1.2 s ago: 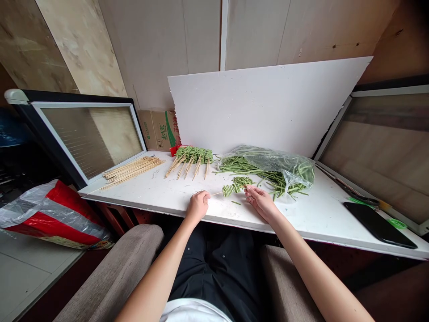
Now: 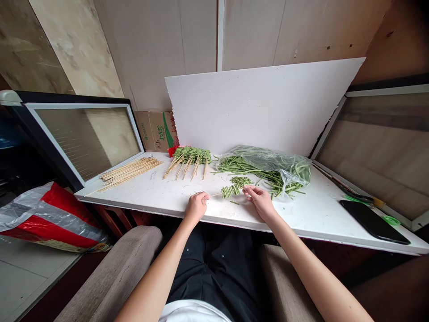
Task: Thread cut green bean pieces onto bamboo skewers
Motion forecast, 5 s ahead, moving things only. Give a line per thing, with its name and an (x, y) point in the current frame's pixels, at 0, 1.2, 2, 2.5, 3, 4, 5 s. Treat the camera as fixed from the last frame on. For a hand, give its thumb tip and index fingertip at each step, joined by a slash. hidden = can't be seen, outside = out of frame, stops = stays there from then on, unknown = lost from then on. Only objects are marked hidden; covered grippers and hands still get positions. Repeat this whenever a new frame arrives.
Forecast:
short green bean piece: (234, 202) (234, 202) (234, 202) (234, 202) (235, 201) (247, 187) (246, 188)
right hand: (245, 187)/(243, 188) (243, 186)/(244, 194) (239, 187)/(239, 193) (235, 198)/(236, 199) (236, 199)/(237, 202) (248, 187)/(244, 188) (247, 187)/(244, 187)

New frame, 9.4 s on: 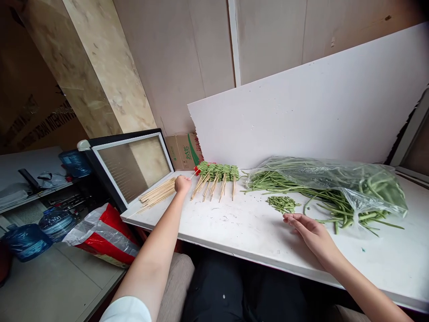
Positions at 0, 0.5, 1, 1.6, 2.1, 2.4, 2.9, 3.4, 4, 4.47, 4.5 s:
left hand: (193, 179)/(191, 180) (198, 178)/(194, 177) (199, 181)/(196, 183) (216, 207)/(218, 209) (219, 218)/(224, 220) (222, 223)/(226, 224) (223, 226)/(227, 229) (223, 229)/(227, 233) (219, 231)/(225, 233) stops
right hand: (288, 216)/(284, 218) (292, 213)/(287, 218) (291, 215)/(288, 219) (286, 193)/(287, 196) (286, 184)/(279, 183) (291, 185)/(279, 182) (288, 182)/(284, 182) (279, 185)/(275, 186) (285, 186)/(283, 186) (281, 185)/(283, 186) (281, 184)/(283, 186)

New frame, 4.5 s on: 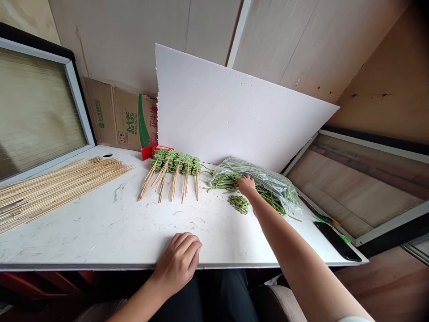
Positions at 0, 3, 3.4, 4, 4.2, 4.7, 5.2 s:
long green bean: hidden hidden hidden (257, 173) (249, 185) (192, 224) (158, 223)
left hand: (196, 249)/(202, 250) (197, 246)/(205, 246) (196, 247)/(202, 251) (195, 249)/(200, 253) (197, 250)/(204, 251) (191, 206)/(192, 205) (187, 217)/(196, 215)
right hand: (237, 184)/(237, 185) (237, 177)/(239, 175) (243, 177)/(245, 173) (261, 179)/(263, 180) (250, 190)/(252, 193) (192, 242)/(196, 243) (210, 239)/(214, 219)

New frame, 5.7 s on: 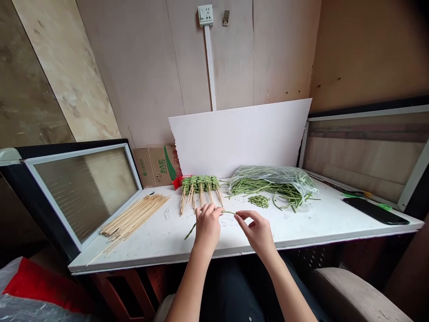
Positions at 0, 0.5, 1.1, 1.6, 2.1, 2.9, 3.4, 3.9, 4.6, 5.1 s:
long green bean: (206, 216) (218, 216) (206, 212) (206, 212) (210, 210) (203, 208) (204, 222) (209, 218) (207, 224) (216, 224)
snapped green bean segment: hidden hidden hidden hidden hidden hidden hidden (234, 218) (237, 231) (237, 231)
left hand: (217, 213)/(226, 210) (220, 216)/(229, 219) (211, 206)/(217, 209) (212, 208)/(215, 203) (220, 210)/(217, 199) (212, 205)/(211, 204) (221, 219)/(228, 221) (221, 217)/(225, 218) (221, 224)/(223, 215) (222, 224)/(225, 218)
right hand: (236, 215)/(236, 215) (230, 218)/(229, 219) (240, 213)/(242, 214) (251, 195)/(252, 194) (218, 216)/(217, 207) (222, 218)/(221, 209) (227, 220)/(227, 221) (234, 218)/(232, 216) (238, 220)/(233, 215) (227, 223)/(226, 223)

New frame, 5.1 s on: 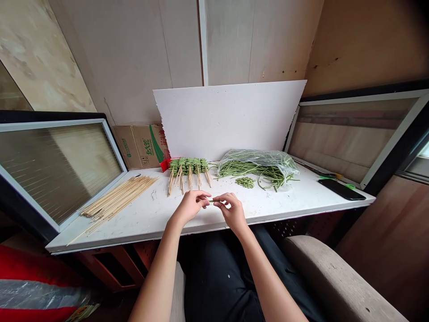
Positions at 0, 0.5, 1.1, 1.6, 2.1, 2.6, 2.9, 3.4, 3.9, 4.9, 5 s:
long green bean: (203, 201) (207, 204) (208, 209) (204, 199) (206, 200) (209, 200) (210, 202) (210, 207) (211, 205) (209, 198) (214, 201)
left hand: (209, 201)/(213, 197) (212, 204)/(214, 209) (212, 209)/(212, 215) (206, 197)/(213, 198) (210, 200)/(212, 186) (212, 203)/(213, 201) (213, 201)/(215, 202) (213, 207)/(216, 211) (212, 203)/(214, 211) (208, 199)/(215, 195) (212, 201)/(217, 193)
right hand: (214, 201)/(213, 200) (218, 204)/(213, 204) (215, 206)/(214, 209) (228, 203)/(224, 201) (220, 202)/(216, 195) (219, 200)/(217, 198) (216, 202)/(215, 202) (218, 205)/(215, 206) (218, 203)/(218, 205) (230, 195)/(227, 196) (225, 198)/(223, 196)

